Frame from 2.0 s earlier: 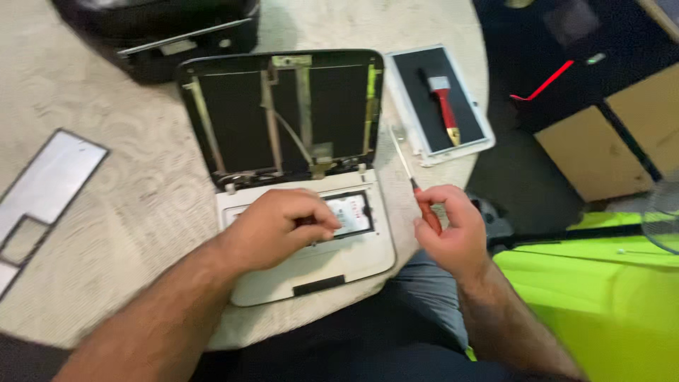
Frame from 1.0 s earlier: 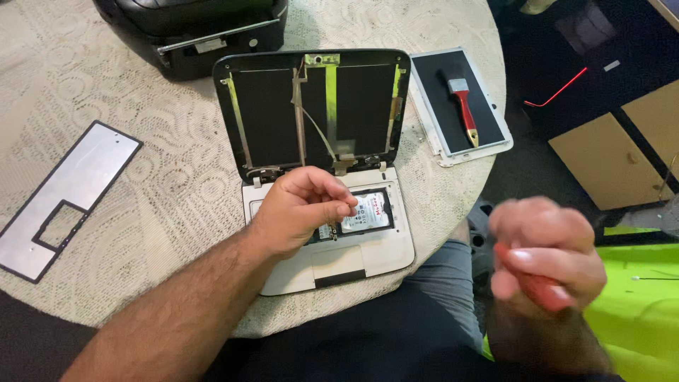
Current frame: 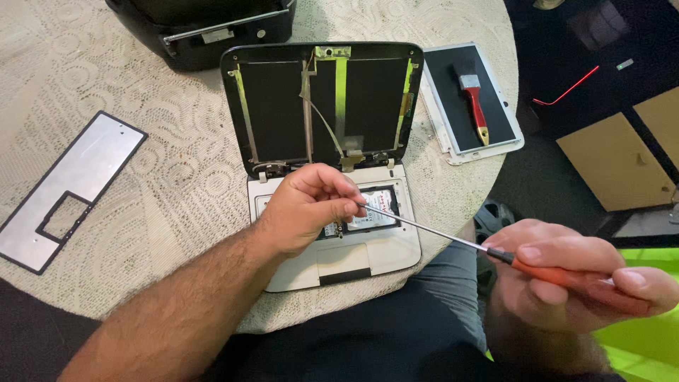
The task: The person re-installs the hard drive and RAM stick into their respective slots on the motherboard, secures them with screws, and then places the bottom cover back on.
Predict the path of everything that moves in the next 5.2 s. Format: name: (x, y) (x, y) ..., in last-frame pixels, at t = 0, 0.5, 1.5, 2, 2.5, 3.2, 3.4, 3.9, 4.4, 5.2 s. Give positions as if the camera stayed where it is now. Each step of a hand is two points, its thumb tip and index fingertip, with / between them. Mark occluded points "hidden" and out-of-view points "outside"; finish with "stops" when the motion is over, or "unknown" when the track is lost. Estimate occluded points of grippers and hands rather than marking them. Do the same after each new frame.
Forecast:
long screwdriver with orange handle: (503, 256) (500, 255) (508, 259) (511, 252) (497, 187) (467, 181) (465, 181) (463, 181) (450, 175) (444, 160)
tiny metal screw: (363, 205) (360, 206) (375, 222) (381, 217) (408, 185) (393, 186) (392, 187) (391, 186) (387, 186) (383, 192)
left hand: (356, 209)/(348, 195) (355, 208)/(349, 195) (365, 224)/(372, 227) (379, 239)/(382, 213) (366, 285)/(376, 239) (364, 281)/(372, 239) (364, 281)/(372, 239) (363, 282)/(370, 241) stops
right hand: (548, 289)/(615, 283) (543, 290)/(608, 283) (534, 275)/outside (538, 271)/outside (514, 190)/(608, 171) (479, 182)/(543, 155) (478, 183)/(540, 157) (477, 182)/(538, 156) (509, 178)/(510, 145) (502, 143)/(505, 118)

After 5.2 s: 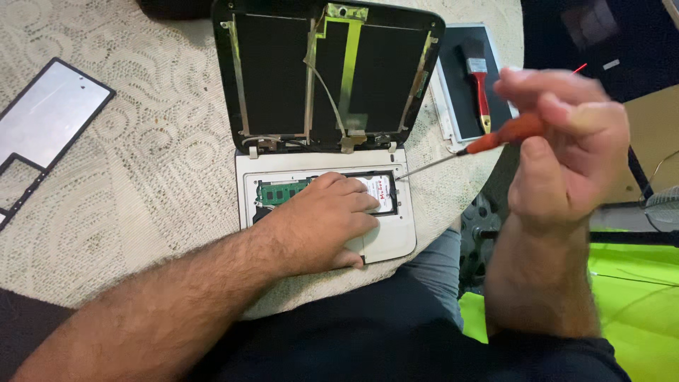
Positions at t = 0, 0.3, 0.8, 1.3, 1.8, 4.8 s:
left hand: (360, 272)/(366, 231) (359, 273)/(367, 228) (362, 273)/(367, 229) (359, 272)/(366, 228) (360, 272)/(369, 229) (141, 170)/(155, 162)
right hand: (536, 135)/(547, 108) (526, 133)/(560, 103) (503, 133)/(536, 123) (512, 113)/(546, 108) (511, 130)/(553, 117) unknown

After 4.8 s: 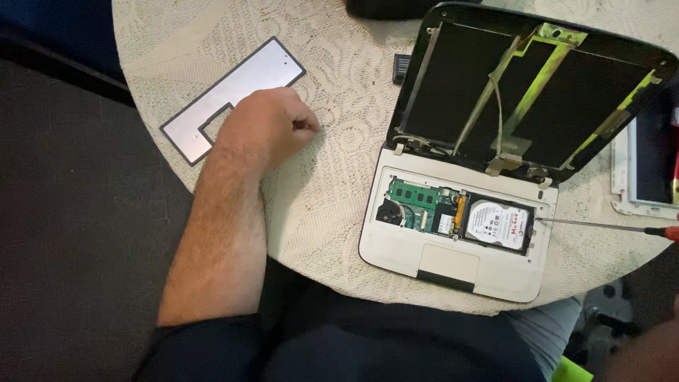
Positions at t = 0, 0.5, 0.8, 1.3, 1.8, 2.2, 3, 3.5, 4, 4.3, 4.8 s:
tiny metal screw: hidden hidden hidden hidden hidden (530, 230) (535, 229) (539, 226) (537, 224) (537, 225) (545, 234)
left hand: (306, 131)/(318, 128) (306, 130)/(315, 123) (310, 128)/(316, 127) (335, 131)/(335, 128) (550, 221)/(549, 227) (531, 214)/(527, 219) (527, 225)/(528, 226) (532, 222)/(531, 224) (529, 225)/(529, 221) (527, 221)/(530, 224) (537, 236)/(538, 231)

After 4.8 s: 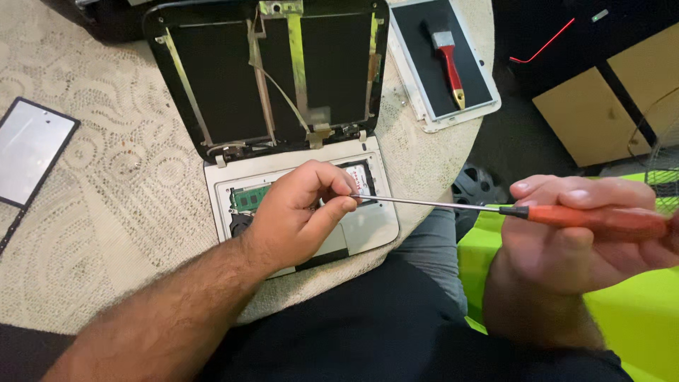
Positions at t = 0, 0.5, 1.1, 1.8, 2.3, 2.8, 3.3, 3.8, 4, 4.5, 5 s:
long screwdriver with orange handle: (515, 211) (495, 195) (457, 184) (449, 185) (423, 183) (417, 162) (416, 155) (426, 168) (430, 175) (421, 165) (430, 164)
tiny metal screw: (353, 195) (388, 192) (370, 188) (366, 188) stops
left hand: (349, 199)/(347, 196) (355, 255)/(358, 216) (349, 257)/(353, 220) (347, 258)/(352, 220) (350, 266)/(365, 219) (360, 255)/(369, 205) (347, 240)/(345, 205) (347, 250)/(356, 211) (363, 265)/(387, 220) (351, 228)/(361, 197) (344, 228)/(346, 203)
right hand: (580, 229)/(673, 219) (538, 199)/(612, 179) (491, 186)/(554, 166) (483, 184)/(539, 167) (438, 196)/(478, 162) (455, 160)/(460, 120) (447, 148)/(467, 109) (487, 152)/(486, 138) (477, 191)/(505, 162) (469, 143)/(469, 126) (451, 167)/(496, 129)

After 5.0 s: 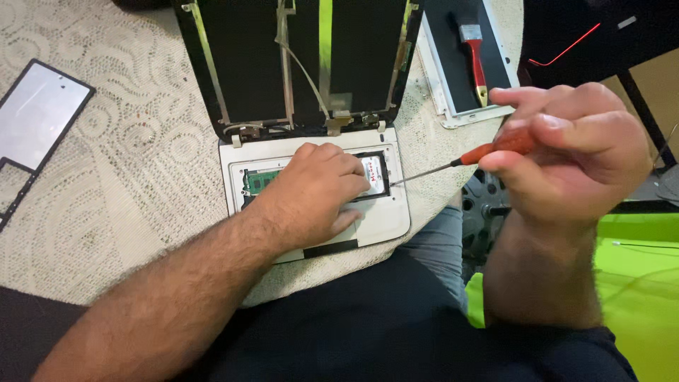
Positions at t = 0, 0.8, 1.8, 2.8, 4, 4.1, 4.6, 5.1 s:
long screwdriver with orange handle: (462, 160) (472, 174) (476, 174) (461, 168) (467, 173) (467, 174) (467, 161) (463, 173)
tiny metal screw: (392, 185) (406, 189) (403, 192) (391, 195) (401, 189) (403, 190) (394, 190) (394, 190)
left hand: (359, 220)/(362, 194) (362, 225)/(369, 197) (363, 227)/(370, 199) (362, 228)/(364, 204) (367, 216)/(372, 194) (362, 218)/(367, 192) (272, 295)/(266, 273) (123, 175)/(118, 153)
right hand: (484, 165)/(537, 129) (501, 176)/(523, 150) (470, 167)/(526, 149) (478, 164)/(529, 135) (471, 164)/(526, 151) (468, 166)/(522, 152) (491, 147)/(489, 134) (482, 170)/(482, 155)

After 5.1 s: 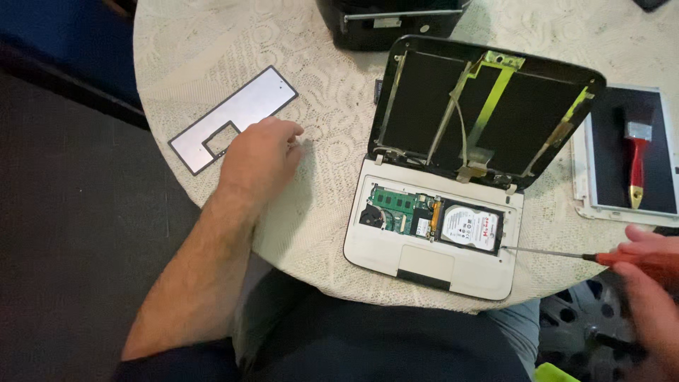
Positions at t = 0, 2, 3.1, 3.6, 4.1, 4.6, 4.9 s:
long screwdriver with orange handle: (594, 258) (567, 258) (513, 248) (512, 247) (512, 244) (631, 262) (617, 258)
tiny metal screw: hidden hidden hidden hidden (339, 141) (451, 185) (452, 197)
left hand: (297, 150)/(299, 134) (303, 148)/(314, 137) (308, 147)/(312, 142) (304, 138)/(306, 140) (333, 143)/(328, 145) (447, 178)/(427, 170) (445, 192)/(422, 179)
right hand: (622, 262)/(627, 246) (595, 272)/(624, 243) (558, 238)/(589, 219) (555, 237)/(586, 220) (558, 236)/(590, 220) outside outside

